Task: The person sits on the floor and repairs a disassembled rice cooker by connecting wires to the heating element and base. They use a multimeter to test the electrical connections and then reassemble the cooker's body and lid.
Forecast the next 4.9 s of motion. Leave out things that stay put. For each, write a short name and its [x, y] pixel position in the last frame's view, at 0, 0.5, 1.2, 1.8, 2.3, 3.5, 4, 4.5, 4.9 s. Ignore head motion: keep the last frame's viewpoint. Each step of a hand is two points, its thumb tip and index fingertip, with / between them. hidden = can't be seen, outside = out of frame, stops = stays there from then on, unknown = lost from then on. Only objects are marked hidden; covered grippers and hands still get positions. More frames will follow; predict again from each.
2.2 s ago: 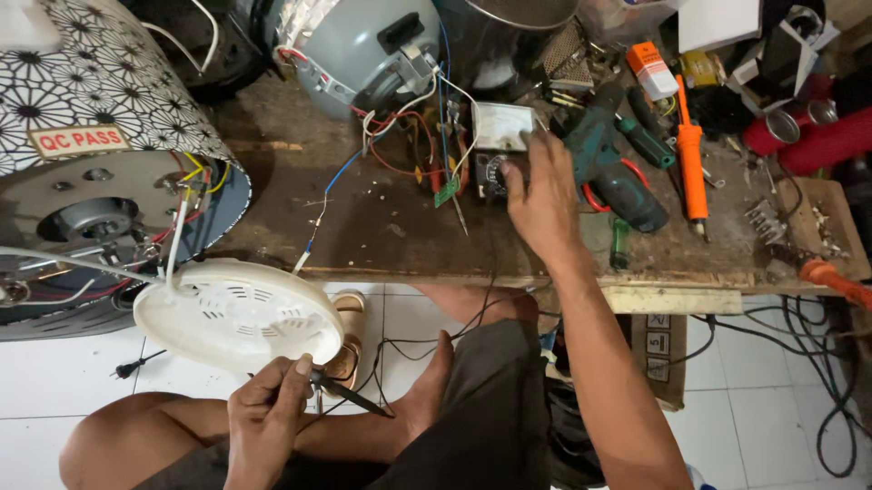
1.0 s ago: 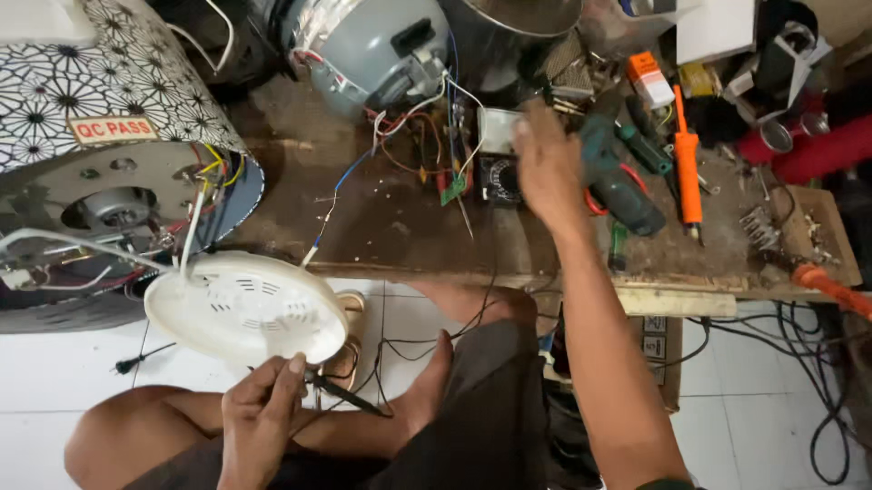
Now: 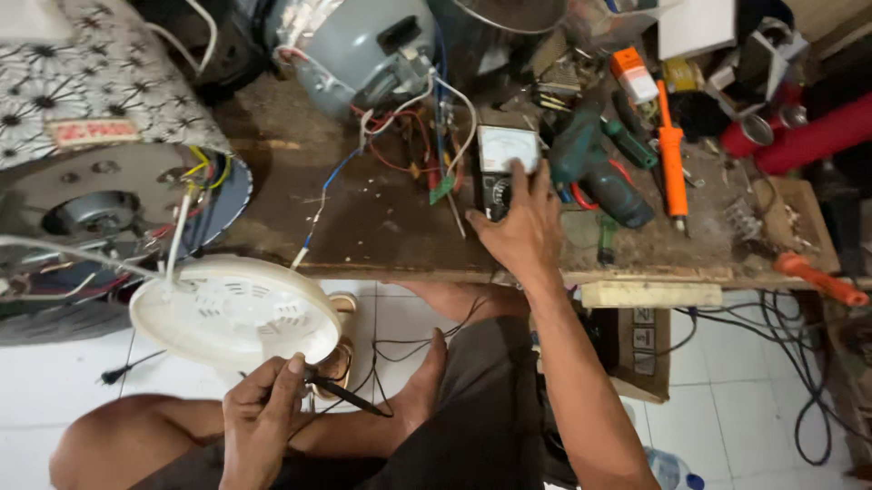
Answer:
analog multimeter: [507, 167] [511, 167] [504, 186] [517, 178] [509, 171] stops
black multimeter test probe: [346, 396] [342, 398] [340, 402] [347, 398] [343, 398] [341, 360] [332, 372] [335, 369] [363, 383]
left hand: [299, 366]/[293, 411] [298, 373]/[286, 420] [296, 376]/[290, 419] [305, 370]/[297, 414] [301, 370]/[297, 415] [315, 374]/[323, 374] [311, 371]/[320, 383] [316, 375]/[322, 377] [312, 374]/[319, 389]
right hand: [472, 220]/[517, 168] [498, 209]/[527, 179] [477, 240]/[522, 191] [490, 229]/[528, 180] [483, 229]/[523, 190] [352, 378]/[339, 354] [339, 383]/[327, 376] [340, 385]/[329, 369] [428, 280]/[453, 230]

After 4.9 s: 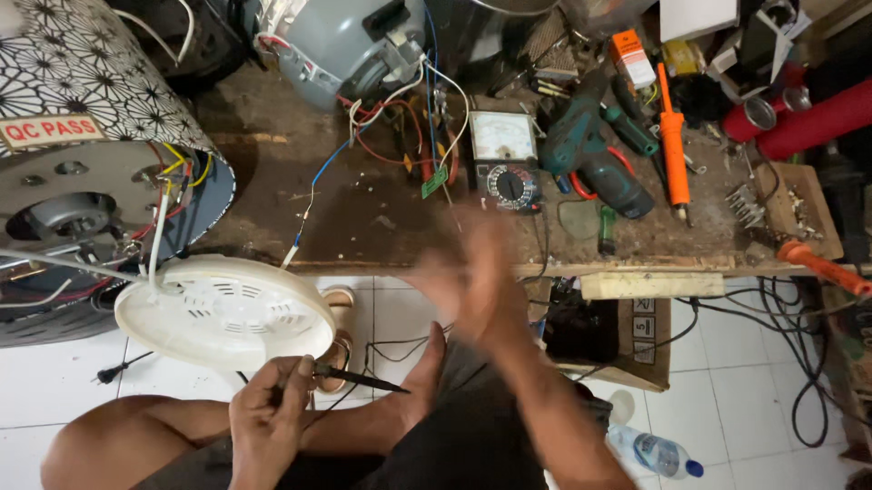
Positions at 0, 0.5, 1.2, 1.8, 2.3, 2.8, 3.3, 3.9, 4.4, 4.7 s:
analog multimeter: [505, 161] [505, 161] [505, 161] [503, 166] [637, 158] [519, 172] [503, 166] stops
black multimeter test probe: [361, 380] [360, 383] [356, 389] [358, 389] [357, 388] [354, 389] [354, 383] [379, 326] [301, 274] [284, 273]
black multimeter test probe: [243, 377] [242, 377] [243, 376] [240, 379] [246, 370] [247, 373] [246, 371] [191, 357] [131, 341] [112, 320]
left hand: [308, 372]/[316, 387] [305, 375]/[316, 383] [300, 379]/[310, 393] [300, 379]/[310, 400] [301, 374]/[307, 394] [299, 374]/[304, 395] [299, 372]/[306, 395] [271, 375]/[276, 362] [154, 327]/[164, 316] [138, 291]/[126, 279]
right hand: [426, 276]/[451, 222] [560, 93]/[556, 117] [537, 105]/[537, 92] [472, 226]/[521, 167] [598, 195]/[657, 173] [487, 228]/[534, 177] [456, 236]/[508, 191] [378, 341]/[366, 313] [304, 286]/[283, 258] [289, 282]/[272, 257]

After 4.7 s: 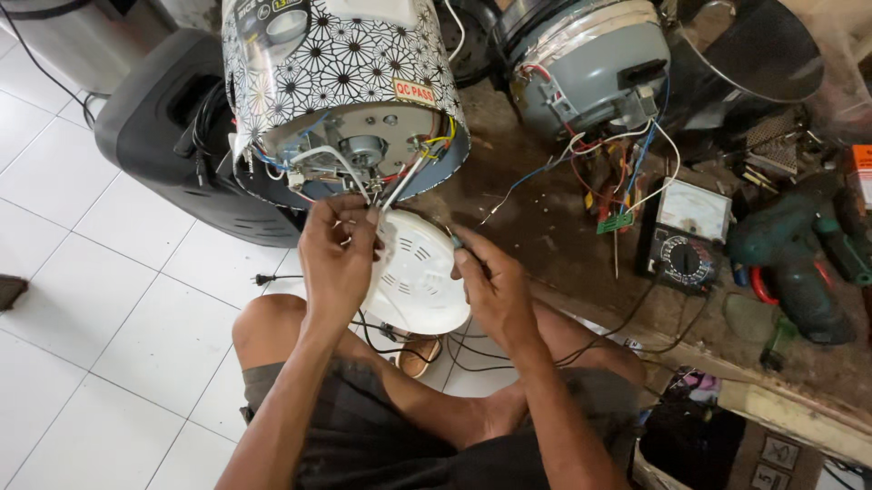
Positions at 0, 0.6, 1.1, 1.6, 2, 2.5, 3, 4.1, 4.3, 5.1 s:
black multimeter test probe: [463, 250] [470, 243] [454, 228] [438, 223] [441, 206] [455, 217] [456, 219] [412, 249] [410, 260] [412, 263]
black multimeter test probe: [346, 234] [354, 203] [352, 206] [352, 200] [352, 194] [347, 208] [346, 209] [364, 263] [361, 267] [371, 297]
left hand: [370, 221]/[364, 210] [371, 206]/[368, 197] [372, 200]/[366, 204] [357, 207]/[357, 218] [369, 194]/[363, 218] [366, 203]/[365, 206] [367, 200]/[365, 204] [389, 253]/[387, 262] stops
right hand: [465, 259]/[458, 235] [470, 248]/[465, 219] [454, 212]/[442, 186] [431, 202]/[422, 178] [436, 205]/[426, 176] [449, 192]/[440, 170] [450, 202]/[441, 181] [408, 260]/[403, 243] [405, 268]/[401, 248] [405, 273]/[389, 247]

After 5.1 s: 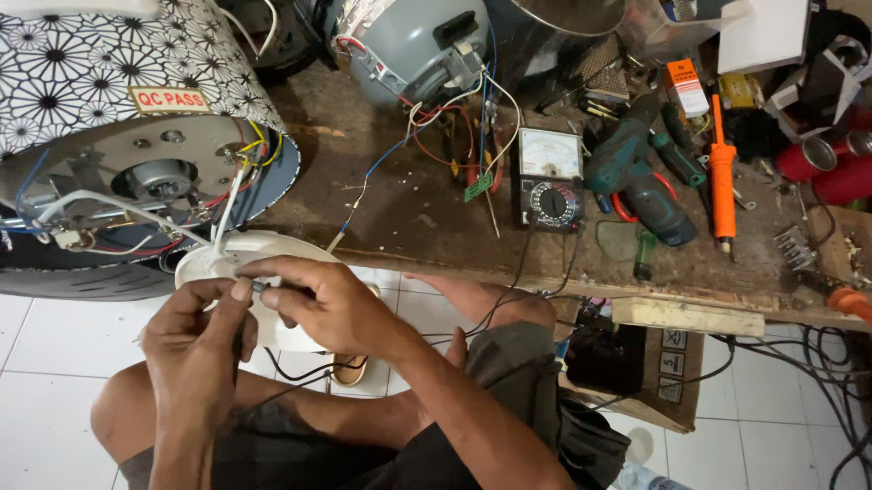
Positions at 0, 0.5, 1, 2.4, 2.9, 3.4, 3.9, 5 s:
black multimeter test probe: [272, 289] [302, 218] [290, 230] [300, 220] [301, 213] [308, 223] [295, 228] hidden
black multimeter test probe: [236, 340] [188, 270] [181, 267] [166, 266] [173, 252] [172, 253] [161, 250] [164, 252]
left hand: [248, 290]/[245, 301] [224, 256]/[203, 243] [215, 253]/[212, 261] [185, 251]/[191, 240] [185, 242]/[196, 232] [182, 244]/[191, 232] [176, 250]/[188, 217] [184, 246]/[191, 253]
right hand: [267, 302]/[239, 279] [295, 233]/[289, 215] [272, 246]/[268, 228] [281, 198]/[268, 184] [293, 189]/[271, 181] [286, 202]/[273, 184] [273, 211]/[254, 189] [446, 207]/[440, 196]

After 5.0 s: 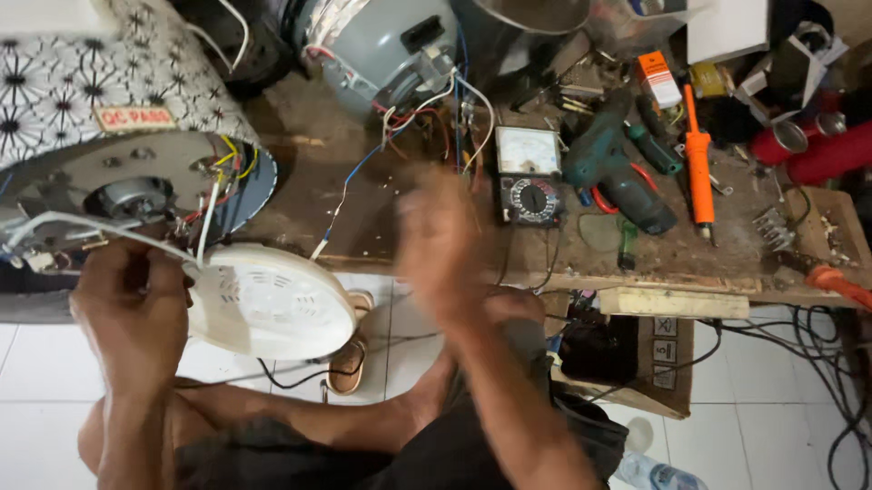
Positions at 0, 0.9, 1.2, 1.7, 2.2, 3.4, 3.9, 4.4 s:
black multimeter test probe: hidden [394, 230] [320, 248] [291, 223] [284, 240] [256, 220] [266, 248] [452, 245]
black multimeter test probe: [140, 269] [137, 272] [143, 274] [152, 266] [149, 272] [134, 268] [134, 279] [218, 316]
left hand: [160, 262]/[168, 269] [165, 257]/[179, 272] [152, 270]/[156, 255] [160, 255]/[173, 251] [161, 257]/[161, 246] [156, 263]/[168, 251] [153, 277]/[154, 269] [240, 299]/[240, 284]
right hand: [419, 207]/[413, 197] [390, 242]/[378, 222] [308, 255]/[297, 235] [286, 229]/[271, 210] [261, 220]/[249, 202] [250, 227]/[235, 206] [262, 260]/[245, 235] [445, 257]/[437, 227]

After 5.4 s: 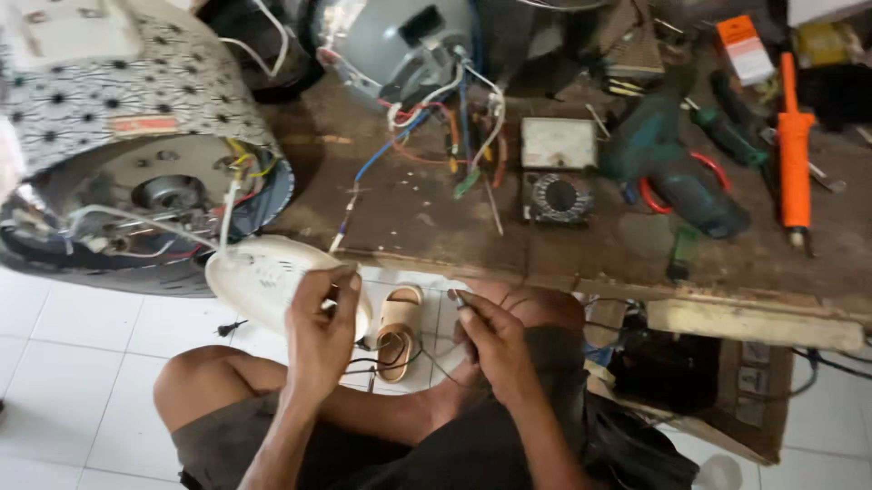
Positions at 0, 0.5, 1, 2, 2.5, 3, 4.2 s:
black multimeter test probe: [466, 312] [378, 205] [375, 202] [411, 375] [424, 308] hidden hidden
black multimeter test probe: [331, 298] [334, 224] [339, 220] [348, 372] hidden hidden hidden
left hand: [351, 284]/[351, 274] [339, 236]/[348, 232] [348, 235]/[356, 226] [367, 361]/[375, 344] [410, 391]/[402, 379] [181, 359]/[176, 333] outside
right hand: [463, 320]/[454, 307] [377, 216]/[374, 199] [376, 212]/[364, 198] [406, 397]/[409, 396] [413, 331]/[434, 298] [349, 369]/[362, 302] [361, 220]/[373, 190]

